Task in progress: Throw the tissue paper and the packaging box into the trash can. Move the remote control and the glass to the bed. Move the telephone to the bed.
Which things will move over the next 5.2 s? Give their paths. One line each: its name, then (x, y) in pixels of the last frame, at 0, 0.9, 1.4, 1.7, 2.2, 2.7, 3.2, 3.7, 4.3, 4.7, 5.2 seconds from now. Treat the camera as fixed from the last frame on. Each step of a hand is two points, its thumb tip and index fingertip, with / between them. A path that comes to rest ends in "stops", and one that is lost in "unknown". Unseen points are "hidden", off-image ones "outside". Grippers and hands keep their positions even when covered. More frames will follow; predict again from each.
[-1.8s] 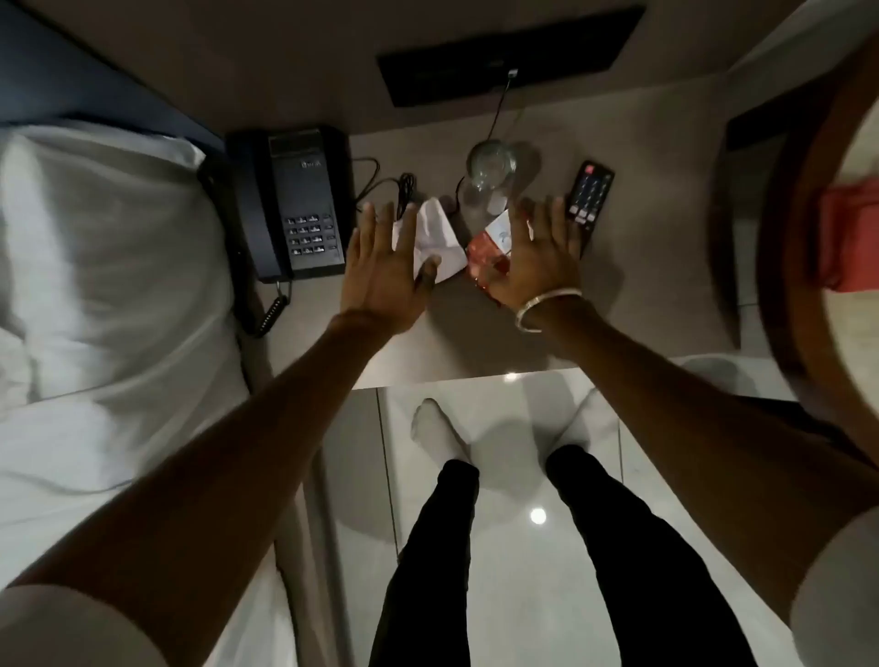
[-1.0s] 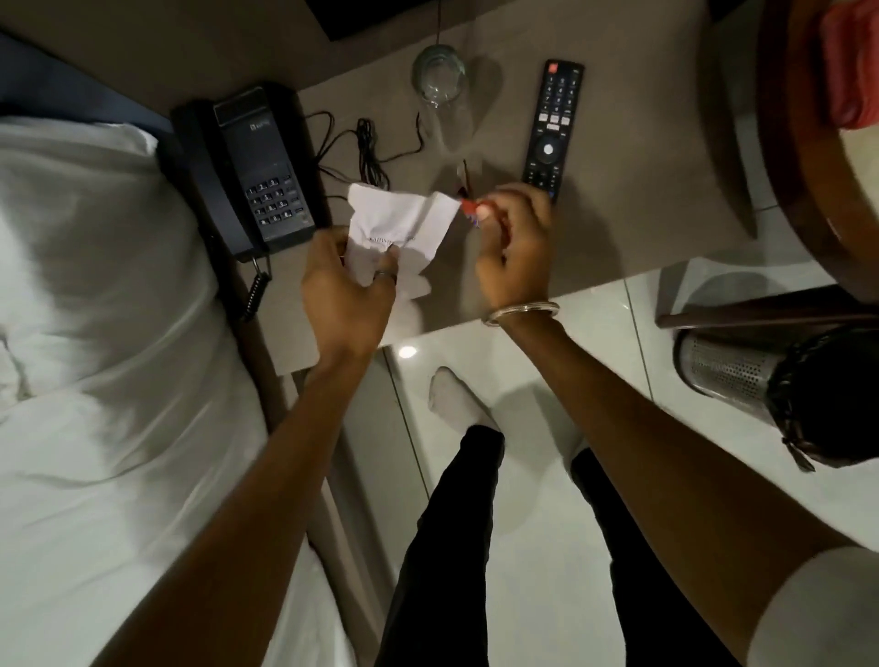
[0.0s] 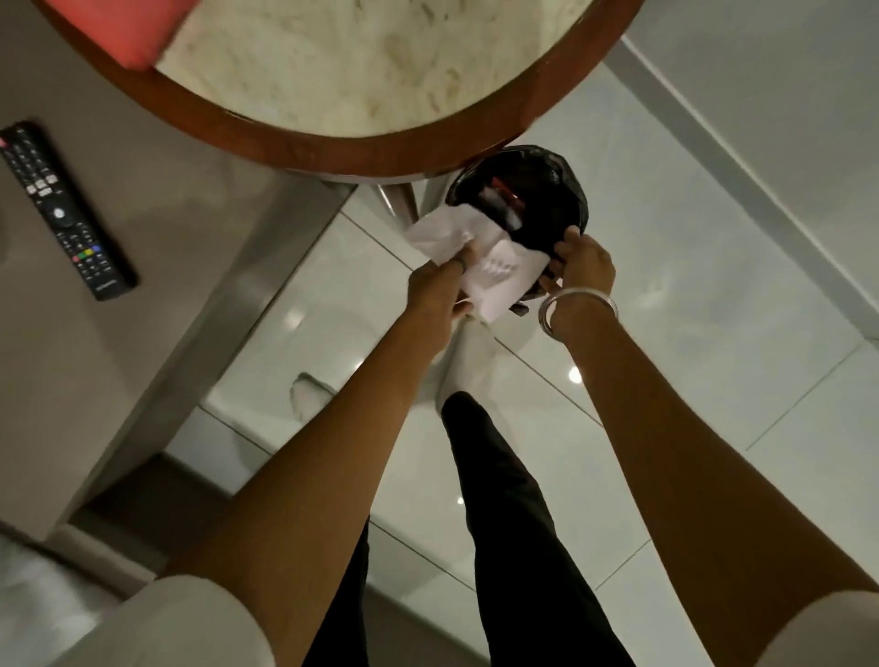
white tissue paper: (481, 257) (483, 237) (483, 237) hidden hidden hidden hidden hidden hidden hidden hidden
black remote control: (63, 212) (63, 212) (63, 212) (21, 211) outside outside outside stops
left hand: (475, 244)/(472, 258) (162, 296)/(120, 279) outside outside outside outside outside outside outside outside outside
right hand: (564, 232)/(559, 239) (203, 244)/(211, 205) (58, 260)/(25, 189) (32, 280)/(4, 215) outside outside outside outside outside outside outside

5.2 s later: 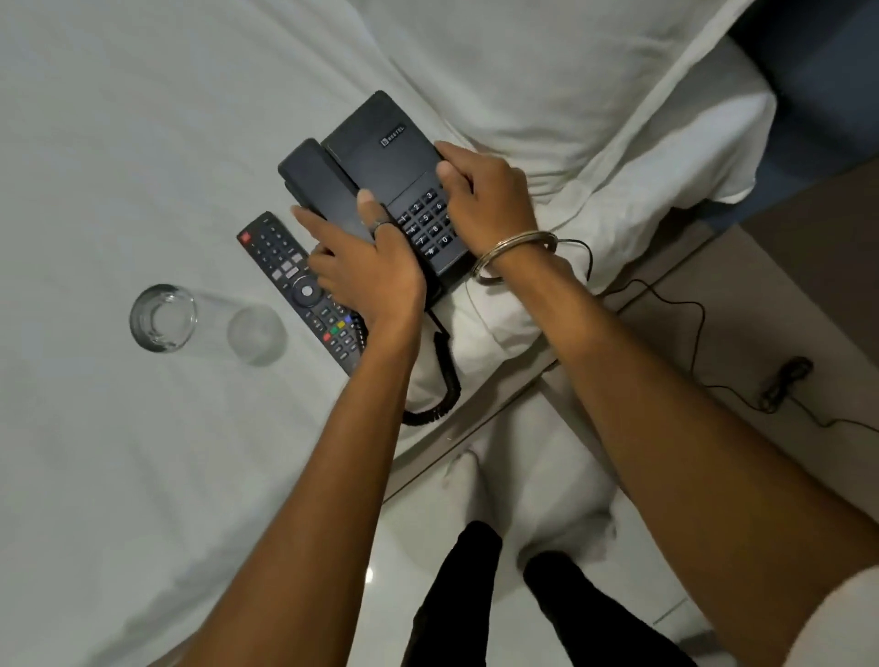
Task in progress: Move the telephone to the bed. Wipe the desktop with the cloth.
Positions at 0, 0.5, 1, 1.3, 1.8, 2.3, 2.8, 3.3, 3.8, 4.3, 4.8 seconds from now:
black corded telephone: (380, 199) (444, 234) stops
folded red cloth: outside outside outside outside outside outside outside outside (835, 642) (864, 508) (878, 485)
left hand: (360, 197)/(293, 210) (729, 398)/(708, 332) outside outside (850, 508)/(864, 463) (845, 494)/(863, 454) (847, 495)/(862, 455) (844, 495)/(861, 456) (802, 516)/(816, 474) (762, 420)/(767, 373) (754, 404)/(768, 360)
right hand: (447, 164)/(441, 143) (759, 422)/(786, 383) outside outside (854, 576)/outside outside outside outside (815, 640)/(871, 628) (829, 517)/(860, 483) (853, 478)/outside

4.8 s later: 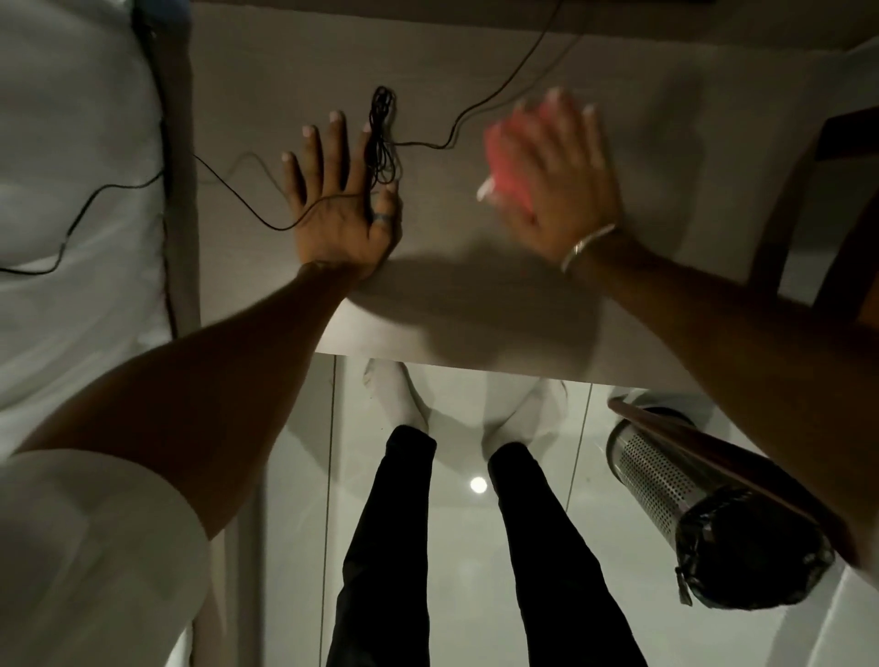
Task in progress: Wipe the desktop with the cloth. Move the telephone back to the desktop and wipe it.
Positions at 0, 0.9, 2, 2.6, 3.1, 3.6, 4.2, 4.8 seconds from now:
black corded telephone: hidden hidden hidden hidden outside outside (145, 174) (258, 90)
folded red cloth: (532, 160) (305, 104) (526, 303) (623, 289) stops
left hand: (383, 186)/(358, 127) (265, 242)/(235, 190) (435, 279)/(406, 226) (473, 262)/(437, 205) outside outside (56, 184)/(24, 141) (184, 75)/(176, 43)
right hand: (503, 176)/(522, 111) (265, 144)/(277, 126) (510, 318)/(521, 271) (575, 284)/(626, 220) outside outside (276, 188)/(253, 198) (315, 126)/(323, 122)

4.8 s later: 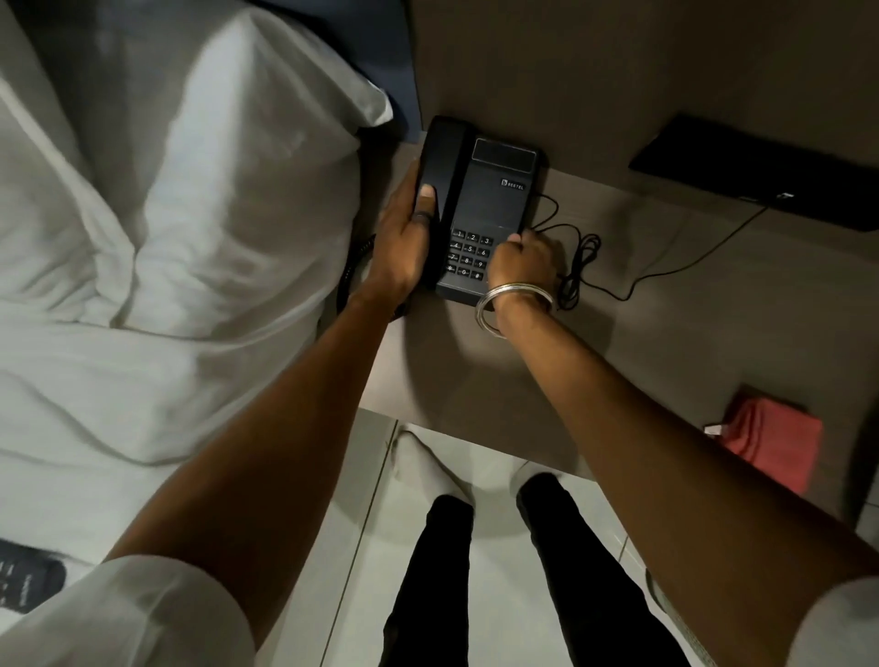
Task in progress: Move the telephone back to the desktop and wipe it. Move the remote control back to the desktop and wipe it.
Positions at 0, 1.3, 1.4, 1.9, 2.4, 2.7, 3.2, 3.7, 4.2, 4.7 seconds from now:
folded red cloth: (773, 440) (771, 427) (760, 415) (478, 230) (482, 190) (487, 221) (419, 224) (441, 177) (453, 273) (353, 409)
left hand: (426, 193)/(415, 163) (462, 326)/(400, 293) (467, 321)/(403, 290) (458, 321)/(401, 288) (463, 324)/(401, 289) (463, 324)/(402, 288) (463, 324)/(404, 285) (464, 323)/(402, 290) (446, 327)/(393, 291) outside
right hand: (514, 249)/(510, 242) (715, 405)/(779, 398) (717, 408)/(772, 401) (461, 253)/(474, 187) (462, 217)/(472, 152) (470, 259)/(467, 202) (420, 256)/(389, 217) (439, 208)/(430, 155) (446, 285)/(444, 233) (342, 391)/(343, 350)

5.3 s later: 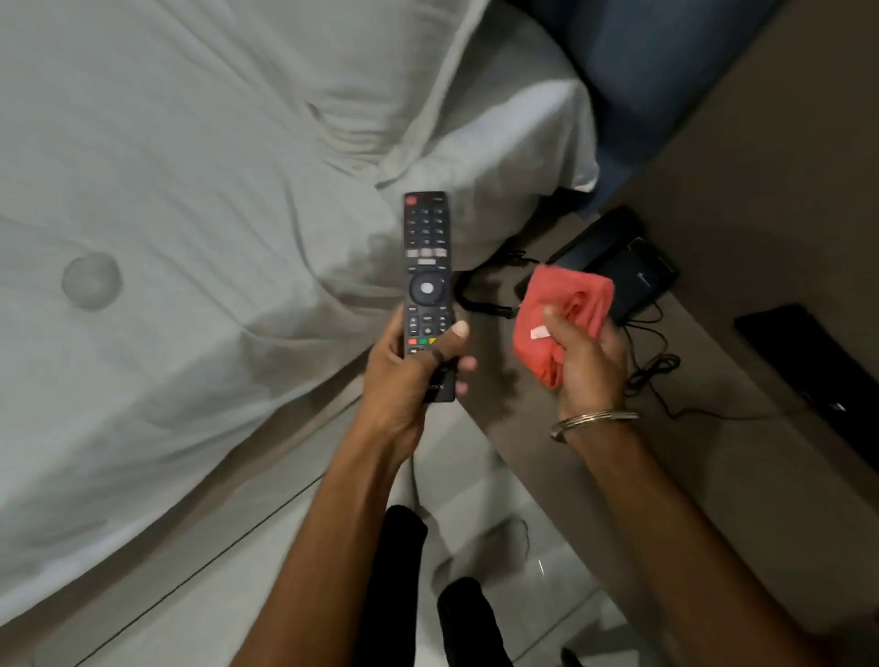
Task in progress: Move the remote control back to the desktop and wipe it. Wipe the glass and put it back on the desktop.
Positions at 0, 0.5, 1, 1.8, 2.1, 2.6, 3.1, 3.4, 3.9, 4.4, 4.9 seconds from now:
black remote control: (429, 293) (582, 400) (658, 427) (761, 568) (811, 605) (787, 611) stops
clear drinking glass: (48, 279) (48, 279) (48, 279) (48, 279) (48, 279) (48, 279) (48, 279) (48, 279) (11, 216) (329, 359) (417, 389)
folded red cloth: (563, 320) (597, 341) (688, 379) outside outside outside (510, 390) (346, 330) (340, 309) (323, 351) (442, 421)
left hand: (464, 319)/(462, 312) (569, 360)/(593, 380) (626, 380)/(665, 419) (732, 571)/(739, 570) (781, 608)/(784, 601) (763, 561)/(758, 530) (396, 360)/(354, 299) (95, 259)/outside (17, 207)/outside (287, 263)/(326, 297) (402, 297)/(436, 342)
right hand: (552, 314)/(574, 279) (610, 381)/(589, 305) (667, 429)/(686, 354) outside outside outside/(876, 602) (502, 376)/(511, 353) (324, 312)/(332, 295) (324, 290)/(337, 275) (314, 346)/(343, 303) (431, 406)/(454, 365)

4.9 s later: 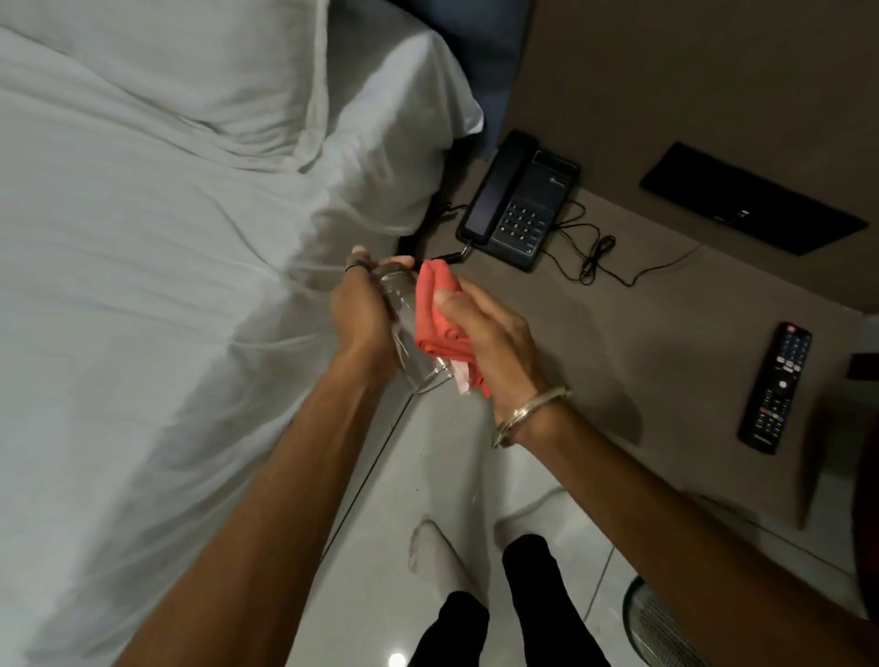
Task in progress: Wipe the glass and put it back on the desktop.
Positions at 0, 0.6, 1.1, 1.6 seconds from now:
clear drinking glass: (411, 330) (504, 313) (583, 316) (676, 276)
folded red cloth: (444, 319) (549, 318) (632, 345) (748, 374)
left hand: (364, 247)/(410, 266) (486, 226)/(508, 259) (591, 243)/(561, 257) (707, 301)/(670, 237)
right hand: (429, 302)/(433, 273) (556, 283)/(544, 270) (647, 309)/(591, 330) (779, 355)/(719, 349)

